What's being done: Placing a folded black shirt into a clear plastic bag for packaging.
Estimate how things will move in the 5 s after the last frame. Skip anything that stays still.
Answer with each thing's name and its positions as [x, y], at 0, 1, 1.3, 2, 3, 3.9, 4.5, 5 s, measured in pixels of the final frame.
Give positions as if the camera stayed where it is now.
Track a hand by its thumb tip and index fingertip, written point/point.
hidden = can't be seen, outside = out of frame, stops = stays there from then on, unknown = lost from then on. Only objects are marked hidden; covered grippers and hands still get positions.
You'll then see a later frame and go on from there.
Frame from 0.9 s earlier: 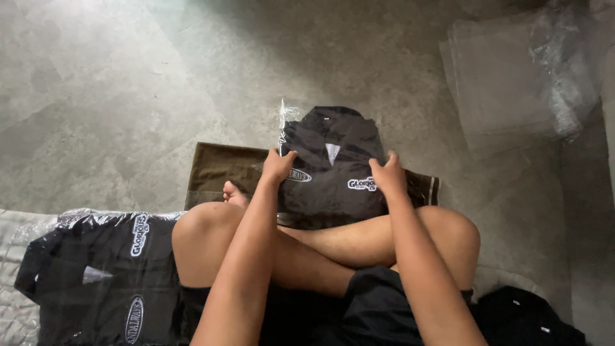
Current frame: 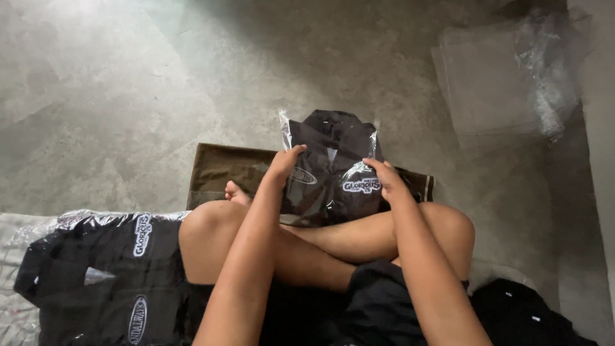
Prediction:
folded black shirt in clear plastic bag: [331, 167] [40, 327] outside [64, 324] [55, 333] [76, 320] [67, 320] [77, 323]
left hand: [306, 149]/[298, 158] outside outside outside [57, 345]/outside [57, 344]/outside [52, 345]/outside [77, 328]/[39, 337]
right hand: [362, 160]/[370, 164] [32, 279]/[40, 256] [60, 312]/[59, 274] [55, 293]/[37, 262] [17, 327]/outside [57, 300]/[54, 253] [42, 288]/[55, 244] [27, 292]/[7, 281]

